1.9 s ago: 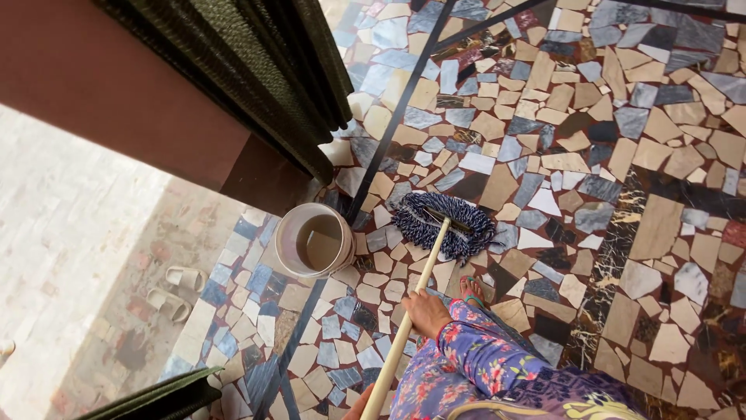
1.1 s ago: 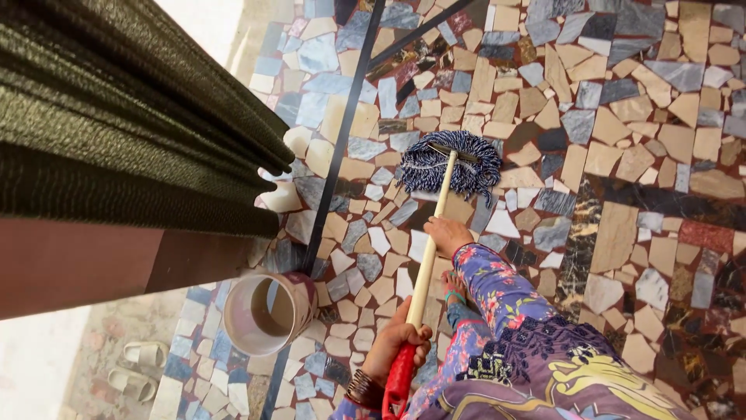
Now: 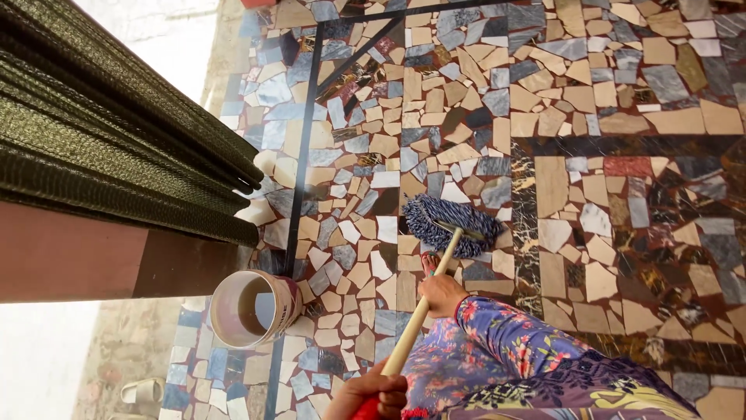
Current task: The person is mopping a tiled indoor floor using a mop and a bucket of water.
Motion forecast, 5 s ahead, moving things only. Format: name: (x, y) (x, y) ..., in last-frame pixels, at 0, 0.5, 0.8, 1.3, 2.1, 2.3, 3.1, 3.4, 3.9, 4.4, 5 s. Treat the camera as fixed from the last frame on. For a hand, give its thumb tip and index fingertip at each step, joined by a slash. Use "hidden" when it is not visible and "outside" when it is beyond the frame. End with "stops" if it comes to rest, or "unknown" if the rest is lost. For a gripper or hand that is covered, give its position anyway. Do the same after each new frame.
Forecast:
string mop with cream handle and red grip: (439, 271) (448, 281) (467, 229) (506, 131) (509, 250) (521, 282) (544, 239) (573, 191) (572, 198) (553, 315) (574, 334)
left hand: (392, 380)/(405, 348) (392, 364)/(406, 337) (418, 295)/(430, 273) (492, 177)/(490, 164) (502, 345)/(498, 317) (522, 398)/(513, 373) (511, 310)/(512, 279) (576, 270)/(563, 242) (563, 287)/(557, 262) outside/(513, 418) outside
right hand: (428, 304)/(431, 301) (433, 299)/(437, 295) (450, 253)/(453, 246) (500, 162)/(498, 156) (492, 278)/(494, 270) (503, 316)/(507, 307) (517, 256)/(517, 247) (557, 216)/(548, 209) (546, 232)/(545, 224) (534, 357)/(535, 345) (549, 366)/(548, 352)

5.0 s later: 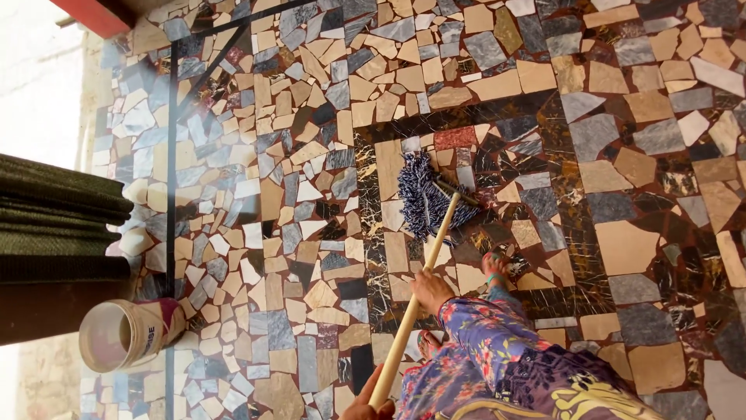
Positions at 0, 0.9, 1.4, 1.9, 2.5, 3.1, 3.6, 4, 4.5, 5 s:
string mop with cream handle and red grip: (428, 266) (449, 121) (456, 196) (532, 271) (546, 221) (550, 111) (569, 179) (631, 271) (673, 287) (658, 191)
left hand: (379, 410)/(390, 360) (427, 196)/(433, 185) (456, 315)/(461, 293) outside/(535, 371) (560, 331)/(538, 292) (577, 173)/(561, 154) (626, 265)/(608, 243) outside/(644, 380) outside/(690, 374) (711, 287)/(664, 252)
right hand: (418, 299)/(418, 287) (449, 144)/(447, 141) (450, 224)/(451, 225) (518, 290)/(517, 290) (526, 245)/(527, 228) (535, 132)/(526, 127) (553, 201)/(553, 197) (631, 317)/(626, 303) (657, 309)/(649, 293) (631, 229)/(634, 212)

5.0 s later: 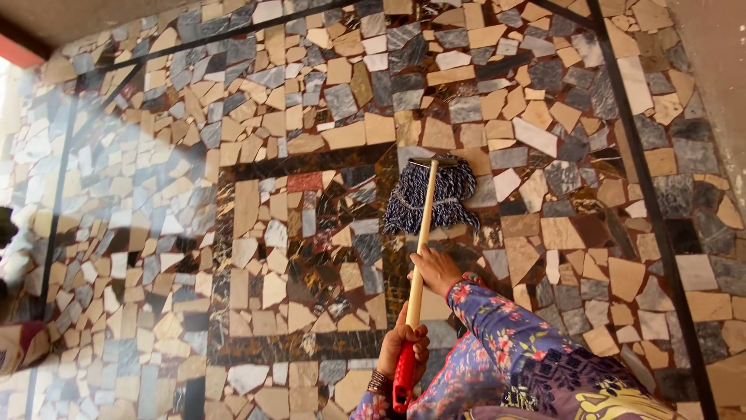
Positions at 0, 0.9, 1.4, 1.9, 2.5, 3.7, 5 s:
string mop with cream handle and red grip: (422, 249) (454, 228) (474, 366) (471, 364) (508, 222) (565, 378) (559, 217)
left hand: (414, 337)/(413, 301) (469, 308)/(462, 284) outside outside (574, 320)/(569, 314) outside (638, 324)/(641, 318)
right hand: (409, 278)/(417, 263) (461, 259)/(456, 249) (468, 404)/(470, 394) (444, 363)/(448, 354) (486, 237)/(482, 222) (517, 372)/(524, 361) (531, 239)/(521, 222)

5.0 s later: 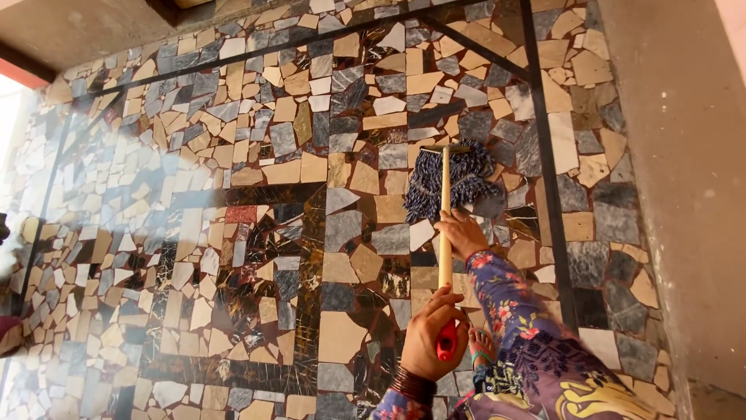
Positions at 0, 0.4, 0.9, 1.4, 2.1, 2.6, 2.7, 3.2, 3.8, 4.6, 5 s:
string mop with cream handle and red grip: (445, 222) (452, 224) (455, 407) outside (528, 283) (525, 191) (523, 196) (529, 390) outside (615, 342) (626, 374)
left hand: (459, 324)/(461, 319) (477, 313)/(478, 310) outside outside outside/(555, 417) (559, 284)/(559, 277) (564, 289)/(565, 282) outside outside outside outside
right hand: (446, 243)/(436, 225) (442, 241)/(440, 230) (443, 381)/(442, 369) (453, 418)/(454, 406) (507, 288)/(505, 267) (513, 206)/(502, 197) (512, 215)/(501, 205) (510, 364)/(505, 348) outside (574, 331)/(577, 313) (579, 361)/(581, 333)

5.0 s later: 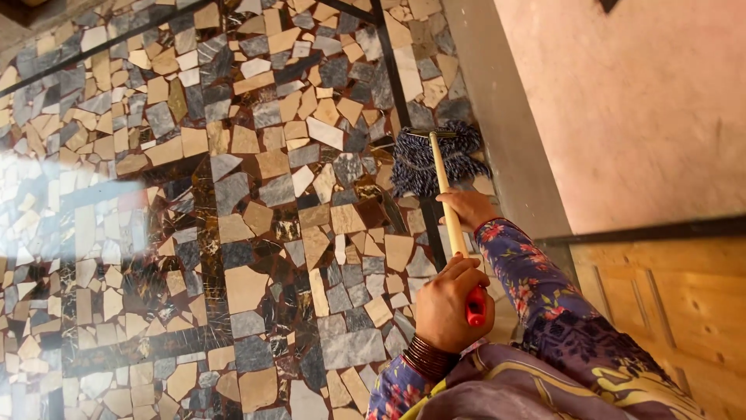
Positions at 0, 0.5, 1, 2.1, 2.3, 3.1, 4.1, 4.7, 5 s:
string mop with cream handle and red grip: (446, 198) (424, 358) outside (416, 297) (409, 333) outside (325, 320) outside outside
left hand: (482, 294)/(482, 284) outside outside outside outside outside outside outside outside
right hand: (441, 220)/(439, 198) (426, 346)/(426, 322) (421, 415)/(421, 405) (408, 295)/(412, 281) (399, 329)/(405, 314) outside (350, 311)/(338, 299) (316, 405)/(324, 383) outside

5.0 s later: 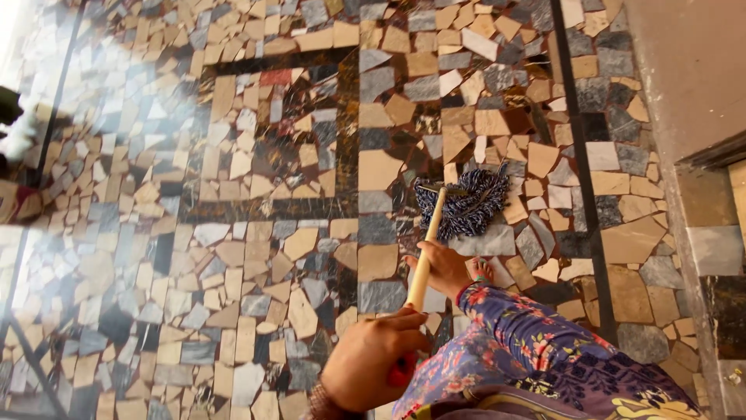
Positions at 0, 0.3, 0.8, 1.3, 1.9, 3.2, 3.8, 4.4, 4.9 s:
string mop with cream handle and red grip: (428, 249) (388, 279) (390, 193) (394, 103) (377, 117) (289, 233) (289, 130) (265, 160) (164, 250)
left hand: (408, 360)/(425, 355) (398, 404)/(403, 395) (392, 270)/(397, 265) (415, 136)/(403, 131) (355, 133)/(356, 132) (267, 312)/(255, 307) (262, 152)/(257, 145) (225, 211)/(217, 209) (97, 313)/(89, 310)
right hand: (407, 260)/(421, 245) (377, 284)/(377, 275) (382, 204)/(388, 203) (393, 136)/(398, 129) (374, 146)/(379, 148) (306, 243)/(309, 243) (312, 156)/(317, 150) (288, 180)/(297, 174) (194, 259)/(204, 255)

